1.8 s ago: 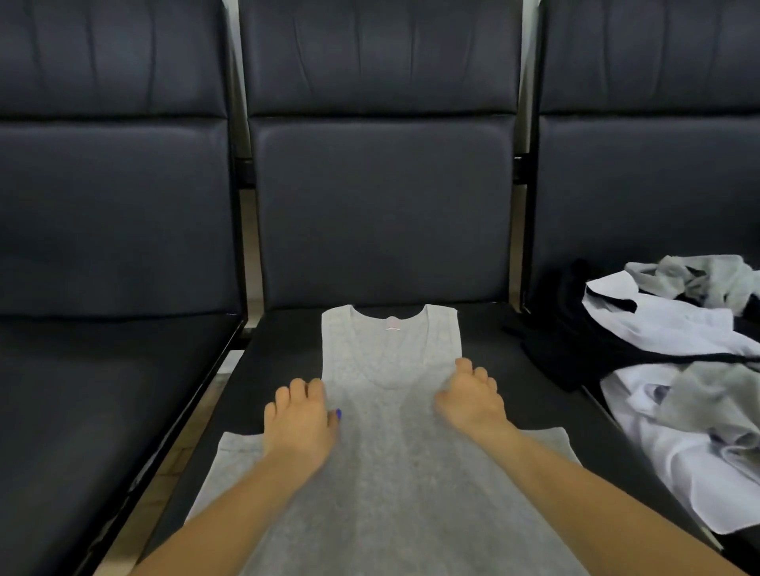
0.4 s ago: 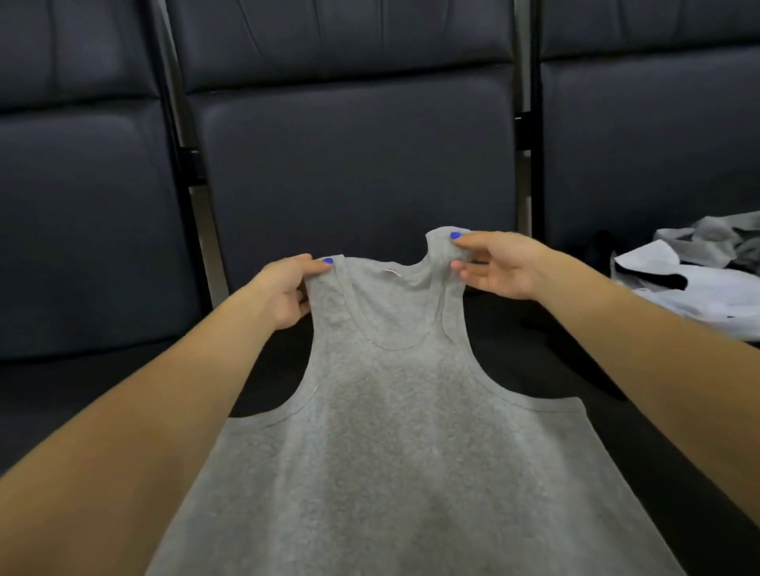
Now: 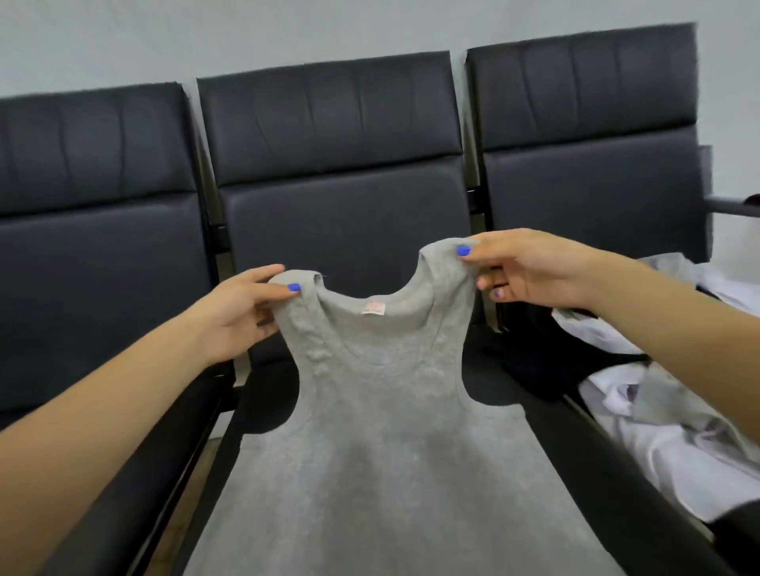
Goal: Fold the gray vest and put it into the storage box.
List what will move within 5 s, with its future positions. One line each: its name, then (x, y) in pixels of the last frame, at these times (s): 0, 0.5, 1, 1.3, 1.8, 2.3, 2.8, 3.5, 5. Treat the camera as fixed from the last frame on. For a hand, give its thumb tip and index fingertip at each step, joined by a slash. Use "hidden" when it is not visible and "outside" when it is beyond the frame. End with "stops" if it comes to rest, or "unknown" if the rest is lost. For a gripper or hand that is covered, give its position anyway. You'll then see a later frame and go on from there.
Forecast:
gray vest: (392, 457) outside outside outside outside (398, 571) (402, 566) outside (407, 485)
left hand: (300, 290)/(292, 265) (226, 558)/(242, 500) outside outside (234, 463)/(230, 474) (226, 462)/(222, 478) (225, 466)/(201, 438) (249, 468)/(245, 472) (151, 354)/(160, 350)
right hand: (455, 256)/(447, 255) (583, 476)/(549, 466) outside outside (521, 431)/(547, 414) (529, 416)/(534, 433) (554, 418)/(552, 424) (500, 444)/(519, 449) (557, 263)/(556, 269)

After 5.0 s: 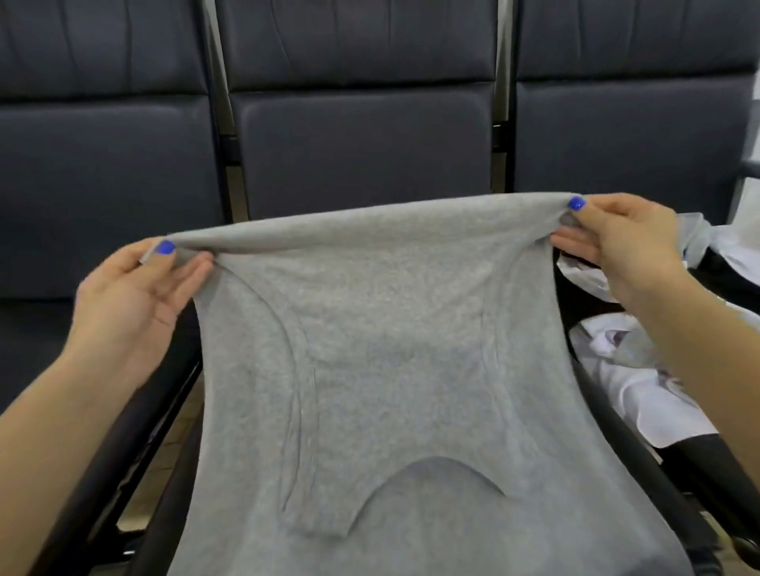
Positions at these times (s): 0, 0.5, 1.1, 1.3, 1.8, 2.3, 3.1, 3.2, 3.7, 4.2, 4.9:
gray vest: (398, 386) (383, 381) (384, 421) (390, 416) (391, 426) (389, 426) (395, 412) (393, 412) (438, 431) (430, 425) (333, 454)
left hand: (169, 244)/(178, 239) (199, 275)/(206, 270) (233, 468)/(245, 455) (236, 427)/(248, 437) (229, 469)/(238, 474) (291, 444)/(298, 450) (325, 423)/(345, 379) (331, 425)/(345, 381) (331, 443)/(352, 405) (286, 399)/(294, 373) (263, 370)/(287, 383)
right hand: (573, 199)/(571, 204) (559, 282)/(555, 284) (543, 426)/(556, 425) (555, 409)/(563, 413) (584, 449)/(583, 444) (493, 407)/(487, 407) (515, 394)/(548, 389) (522, 361)/(549, 368) (580, 379)/(593, 391) (571, 395)/(589, 393) (282, 404)/(272, 370)

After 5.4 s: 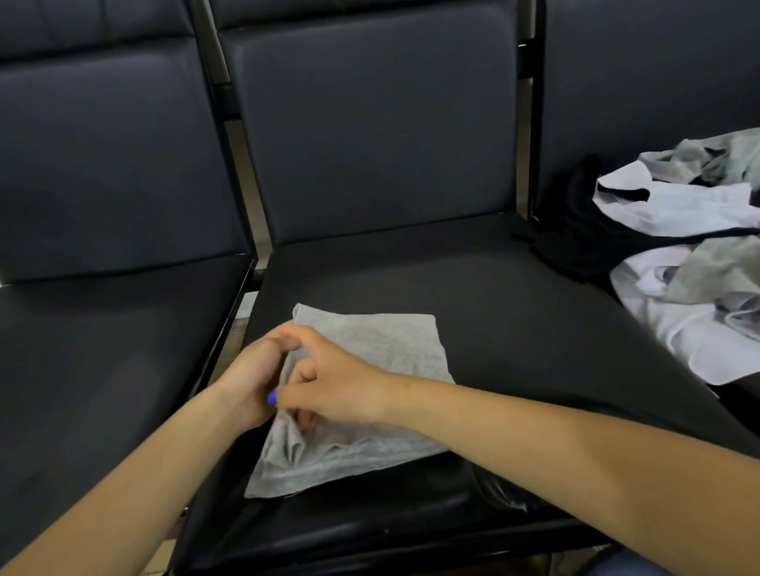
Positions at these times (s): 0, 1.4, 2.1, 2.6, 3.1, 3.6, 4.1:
gray vest: (362, 398) (373, 393) (479, 370) (477, 345) (525, 340) hidden outside
left hand: (301, 343)/(322, 337) (329, 386)/(342, 366) (446, 391)/(458, 367) (455, 329)/(463, 304) (492, 350)/(493, 285) (515, 386)/(560, 337) (659, 535)/(638, 464)
right hand: (273, 393)/(277, 328) (433, 390)/(461, 389) (568, 336)/(555, 368) (572, 475)/outside (555, 320)/(494, 330) outside unknown

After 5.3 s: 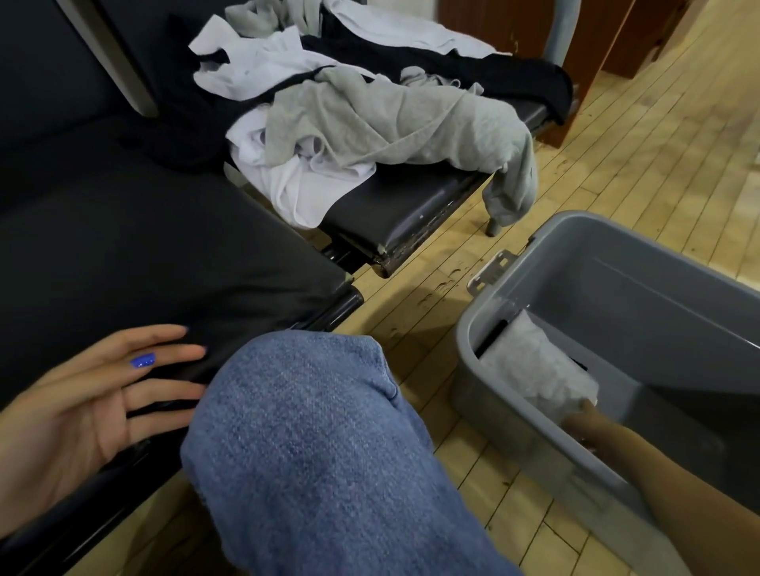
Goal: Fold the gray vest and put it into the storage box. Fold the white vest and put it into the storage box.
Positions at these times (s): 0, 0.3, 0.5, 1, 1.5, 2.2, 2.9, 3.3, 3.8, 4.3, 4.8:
white vest: (255, 65) (255, 65) (255, 65) (255, 65) (255, 65) (255, 65) (255, 65) (258, 66) (240, 6) outside outside
crumpled light gray garment: (410, 125) (410, 125) (410, 125) (410, 125) (410, 125) (354, 106) (261, 72) (56, 90) stops
left hand: (145, 350)/(187, 334) (162, 367)/(190, 335) (92, 399)/(182, 326) outside/(70, 303) (73, 388)/(122, 361) (88, 351)/(110, 308) outside/(115, 318) outside/(88, 345) outside/(82, 344) (54, 361)/(79, 334) outside
right hand: (564, 436)/(572, 405) (553, 382)/(582, 367) (555, 249)/(549, 231) (44, 75)/(46, 75) (339, 150)/(349, 92) (317, 109)/(327, 131) (274, 104)/(290, 109) (264, 103)/(276, 89) outside unknown

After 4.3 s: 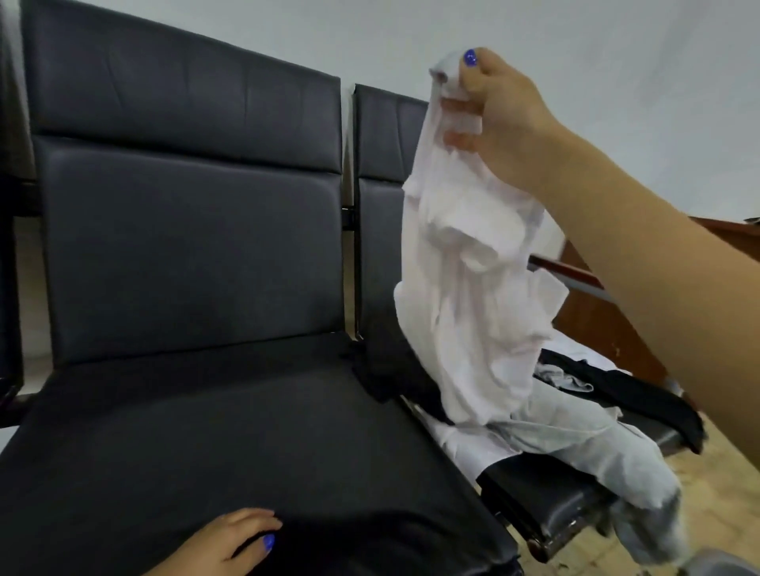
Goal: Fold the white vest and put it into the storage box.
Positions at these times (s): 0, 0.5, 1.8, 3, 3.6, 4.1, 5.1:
white vest: (469, 267) (272, 338) (253, 469) (250, 481) (239, 503) (228, 476) (276, 449)
left hand: (285, 532)/(301, 512) (222, 432)/(234, 437) (223, 416)/(248, 444) (220, 429)/(223, 417) (217, 420)/(207, 394) (285, 548)/(303, 454) (279, 532)/(266, 507)
right hand: (458, 77)/(445, 84) (320, 87)/(287, 88) (259, 385)/(263, 382) (243, 408)/(246, 403) (233, 431)/(202, 399) (247, 400)/(220, 389) (301, 343)/(309, 350)

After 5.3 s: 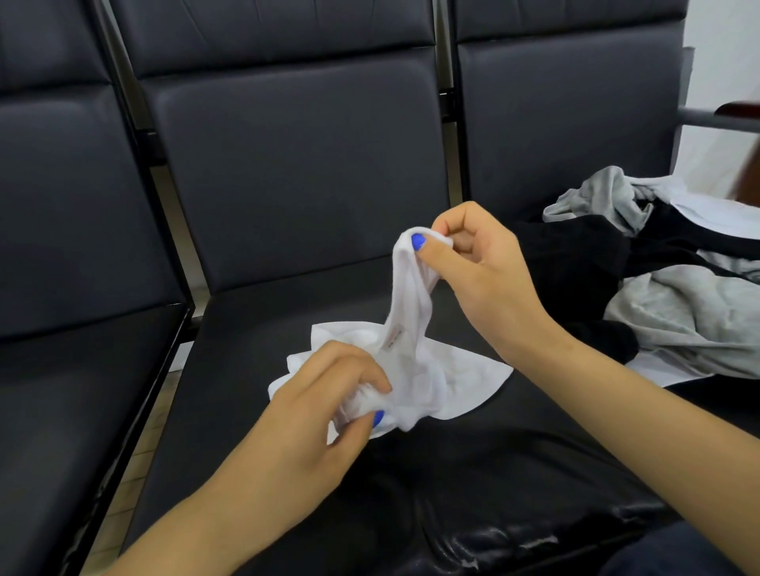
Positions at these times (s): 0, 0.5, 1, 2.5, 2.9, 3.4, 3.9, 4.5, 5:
white vest: (398, 362) (399, 367) (383, 379) outside (384, 547) (373, 394) (362, 370) (354, 356) (368, 403)
left hand: (381, 419)/(399, 395) (358, 391)/(351, 368) (293, 354)/(312, 354) (186, 569)/outside (91, 267)/(150, 290) (199, 239)/(229, 234) (275, 263)/(283, 265) (293, 261)/(296, 254) (296, 374)/(312, 350)
right hand: (415, 238)/(427, 247) (440, 233)/(448, 235) (422, 286)/(426, 296) (617, 432)/(581, 414) (577, 227)/(564, 247) (438, 198)/(445, 208) (415, 263)/(413, 268) (377, 241)/(374, 245) (348, 275)/(354, 266)

